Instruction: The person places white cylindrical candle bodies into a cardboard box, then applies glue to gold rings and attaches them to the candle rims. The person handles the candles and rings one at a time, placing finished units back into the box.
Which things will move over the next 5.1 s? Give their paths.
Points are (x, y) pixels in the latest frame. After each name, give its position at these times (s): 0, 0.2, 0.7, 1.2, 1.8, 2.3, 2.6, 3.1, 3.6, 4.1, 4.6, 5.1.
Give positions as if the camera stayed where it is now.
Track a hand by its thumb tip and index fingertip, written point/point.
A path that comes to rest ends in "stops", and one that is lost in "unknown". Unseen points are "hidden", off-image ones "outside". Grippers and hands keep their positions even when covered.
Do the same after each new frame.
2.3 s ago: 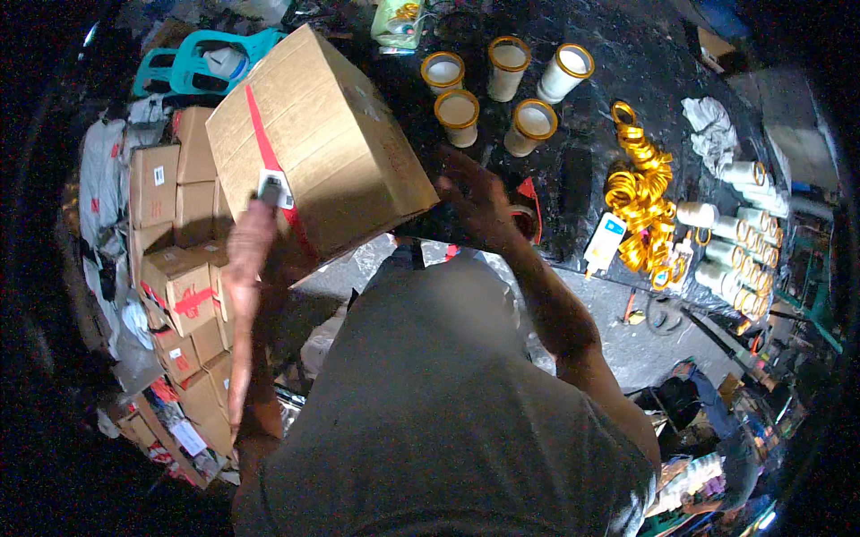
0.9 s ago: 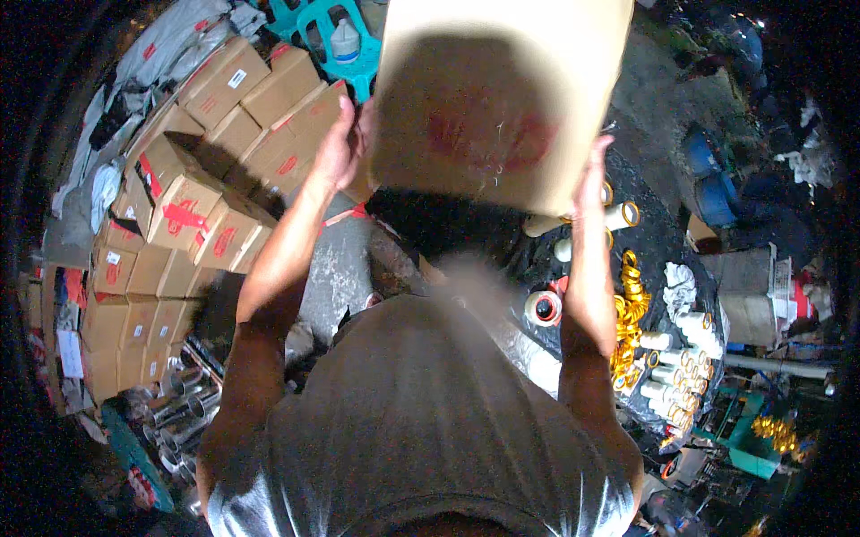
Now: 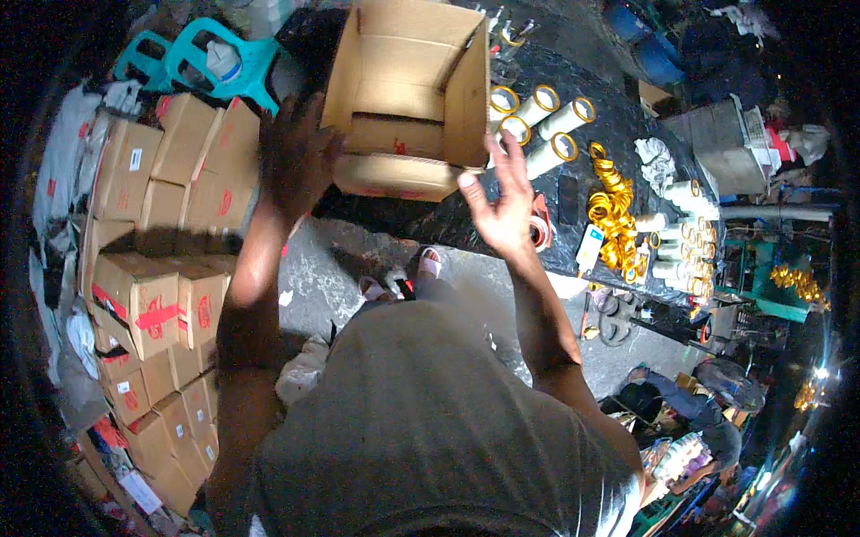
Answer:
cardboard box with red tape: (408, 105) (404, 98) (389, 114) (404, 93) (400, 93) (397, 97) (400, 98) (396, 113) (407, 108) (399, 96) (391, 88) (405, 108)
white candle with gold rim: (508, 136) (508, 136) (501, 144) (514, 79) (374, 83) (366, 64) (376, 62) stops
white candle with gold rim: (499, 105) (499, 105) (499, 105) (499, 105) (499, 105) (499, 105) (499, 105) (495, 113) (580, 72) (428, 99) (436, 96) (413, 75)
left hand: (336, 139)/(330, 114) (321, 175)/(314, 134) (337, 185)/(307, 127) (341, 175)/(333, 139) (354, 202)/(342, 126) (350, 195)/(333, 140) (321, 161)/(307, 110) (297, 170)/(289, 121) (323, 174)/(314, 123) (339, 169)/(330, 112) (335, 175)/(326, 115) (338, 181)/(325, 122)
right hand: (463, 177)/(491, 138) (485, 177)/(494, 155) (478, 153)/(503, 142) (527, 138)/(516, 76) (370, 95)/(364, 85) (381, 69)/(370, 73) (366, 91)/(367, 96) (475, 130)/(504, 114) (559, 93)/(589, 68) (426, 76)/(424, 86) (427, 85)/(421, 94) (398, 90)/(399, 91)

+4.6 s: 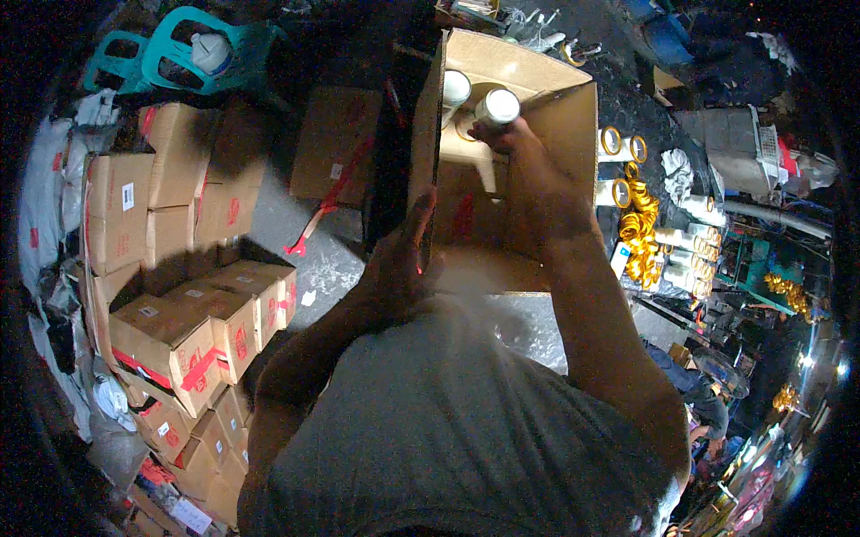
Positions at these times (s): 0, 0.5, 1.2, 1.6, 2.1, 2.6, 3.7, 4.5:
white candle with gold rim: (613, 193) (613, 193) (616, 206) (669, 195) (513, 160) (521, 127) (518, 113) (518, 113)
white candle with gold rim: (609, 142) (609, 142) (609, 142) (609, 142) (609, 142) (609, 142) (609, 142) (585, 141)
left hand: (438, 261)/(424, 189) (432, 256)/(411, 185) (430, 246)/(409, 178) (428, 248)/(416, 184) (450, 255)/(437, 184) (454, 257)/(444, 189) (423, 243)/(403, 181) (403, 239)/(381, 181)
right hand: (486, 105)/(475, 110) (479, 133)/(477, 130) (598, 206)/(616, 203) (680, 222)/(674, 165) (513, 144)/(503, 146) (517, 125)/(507, 120) (599, 163)/(631, 161) (563, 139)/(583, 139)

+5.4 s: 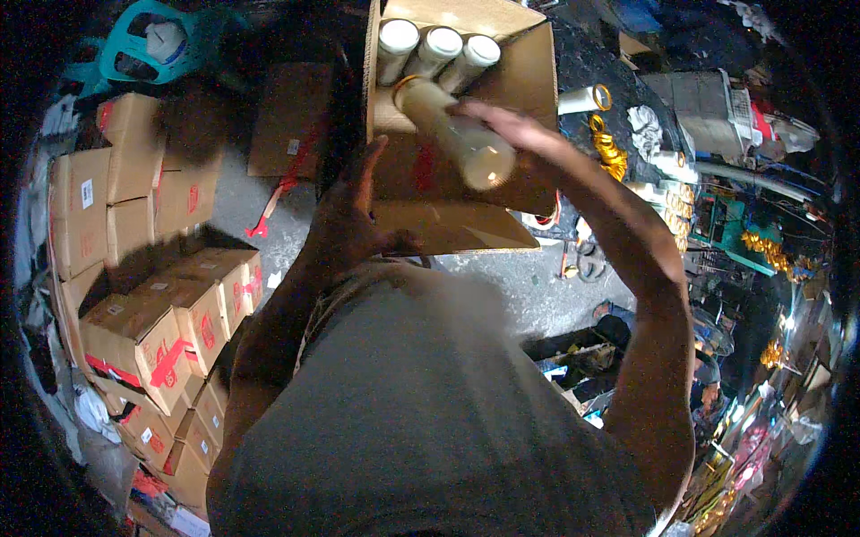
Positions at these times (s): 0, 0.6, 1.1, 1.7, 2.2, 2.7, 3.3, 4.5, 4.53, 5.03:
white candle with gold rim: (454, 132) (415, 96) (392, 84) (403, 76) (395, 73) (395, 75) (394, 78) hidden hidden hidden
white candle with gold rim: (583, 99) (583, 99) (583, 99) (583, 99) (583, 99) (595, 103) (515, 157) (436, 90) (421, 75) (429, 79)
left hand: (419, 248)/(379, 138) (416, 248)/(380, 140) (413, 243)/(381, 145) (410, 98)/(399, 87) (387, 92)/(381, 78) (394, 86)/(387, 84) (412, 53)/(407, 54) (419, 76)/(421, 74) (415, 74)/(416, 73) (403, 76)/(406, 74)
right hand: (460, 107)/(442, 116) (404, 118)/(403, 104) (388, 77)/(380, 84) (389, 99)/(388, 93) (581, 129)/(597, 124) (579, 106)/(600, 101) (530, 135)/(511, 136) (421, 96)/(417, 87) (421, 97)/(417, 88) (412, 125)/(421, 126)

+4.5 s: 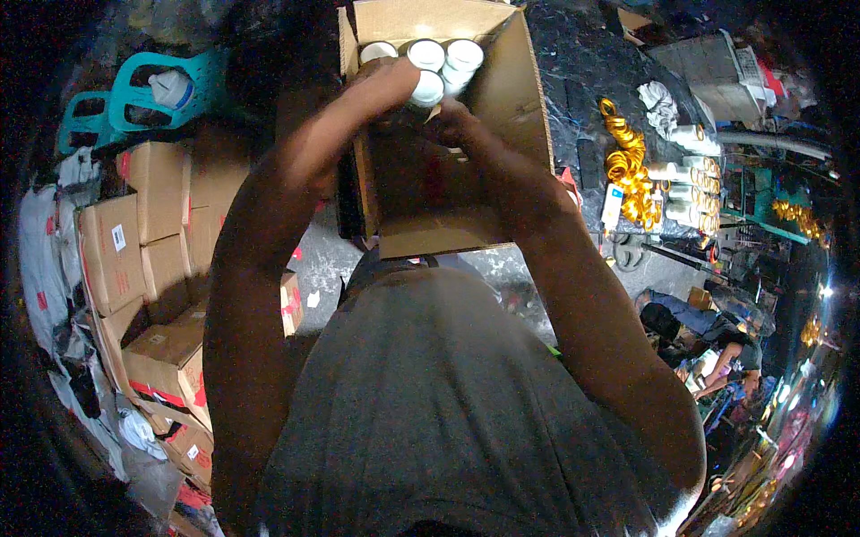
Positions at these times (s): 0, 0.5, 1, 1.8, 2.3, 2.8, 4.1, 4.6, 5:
white candle with gold rim: hidden hidden hidden hidden hidden (395, 120) (407, 133) (408, 136) (407, 128)
white candle with gold rim: (427, 93) (435, 95) (434, 93) (434, 98) (458, 107) (474, 136) (478, 141) (472, 135) (478, 134)
left hand: (420, 93)/(422, 91) (406, 97)/(409, 94) (409, 89)/(411, 90) (411, 97)/(411, 98) (419, 97)/(418, 97) (418, 95)/(419, 93) (400, 136)/(407, 117) (403, 116)/(412, 112) (394, 132)/(407, 112)
right hand: (430, 113)/(426, 105) (425, 142)/(434, 142) (408, 127)/(409, 117) (425, 105)/(449, 82) (454, 108)/(467, 74) (478, 116)/(482, 99) (480, 129)/(483, 109) (474, 111)/(478, 98) (480, 116)/(486, 104)

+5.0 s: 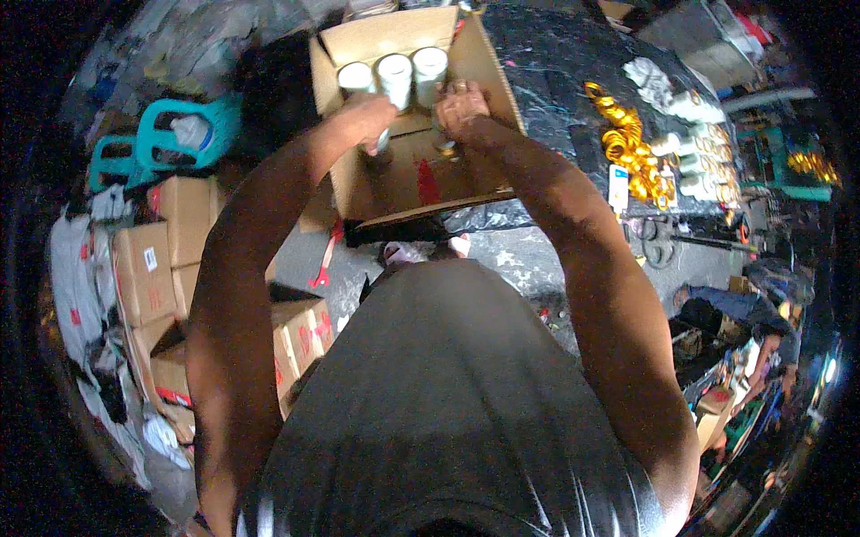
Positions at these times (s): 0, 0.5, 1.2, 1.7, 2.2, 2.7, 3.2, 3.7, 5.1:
white candle with gold rim: (447, 130) (458, 114) hidden hidden hidden hidden hidden hidden hidden
white glue bottle: (618, 188) (618, 188) (618, 188) (618, 188) (618, 188) (618, 188) (618, 188) (618, 188) (598, 183)
gold ring: hidden hidden hidden hidden hidden hidden hidden (670, 196) (602, 252)
gold ring: hidden hidden hidden hidden hidden hidden (701, 162) hidden (591, 173)
left hand: (367, 146)/(375, 125) (365, 149)/(371, 123) (447, 214)/(438, 181) (539, 258)/(526, 242) (572, 240)/(560, 225) (643, 230)/(633, 217) (657, 201)/(652, 189) (675, 207)/(668, 211) (601, 239)/(601, 234)
right hand: (445, 113)/(450, 101) (475, 157)/(495, 116) (629, 189)/(631, 188) (622, 215)/(623, 209) (663, 213)/(662, 213) (652, 191)/(654, 182) (691, 160)/(691, 156) (676, 196)/(672, 189) (599, 194)/(599, 192)

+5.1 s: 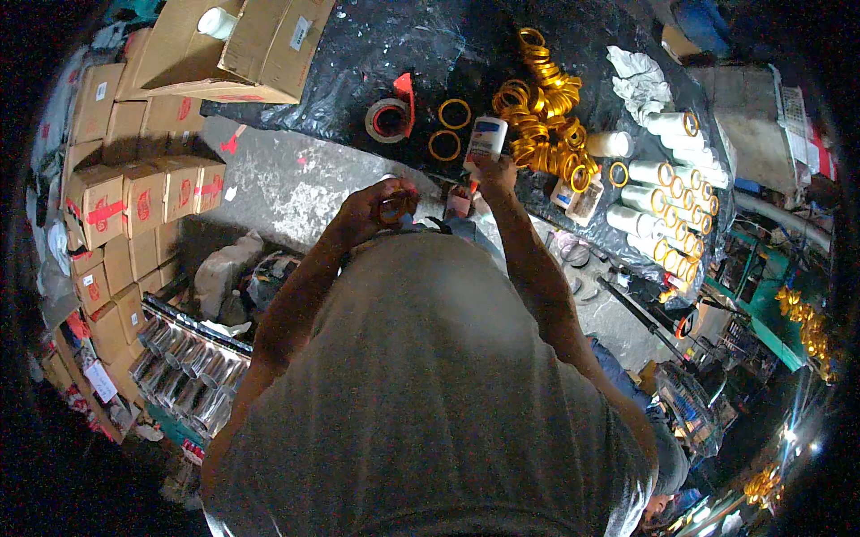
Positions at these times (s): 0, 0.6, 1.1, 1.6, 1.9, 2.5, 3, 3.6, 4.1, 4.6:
white glue bottle: (485, 145) (490, 59) (487, 2) outside (379, 10) outside (373, 3) (358, 26) (374, 16) (528, 146)
gold ring: (395, 208) (408, 135) (365, 165) (303, 171) (303, 180) (324, 160) (344, 145) (324, 133) (312, 121) (343, 117)
left hand: (395, 191)/(411, 188) (418, 121)/(420, 112) (327, 136)/(369, 110) (265, 216)/(287, 96) (273, 217)/(281, 98) (298, 179)/(296, 103) (285, 152)/(336, 105) (362, 166)/(289, 105) (348, 146)/(289, 95) (360, 127)/(333, 104)
right hand: (477, 156)/(484, 156) (468, 88)/(481, 47) (490, 12)/outside (395, 2)/outside (359, 27)/outside (326, 62)/outside (319, 64)/outside (328, 59)/(336, 4) (330, 57)/(365, 4) (545, 135)/(527, 122)

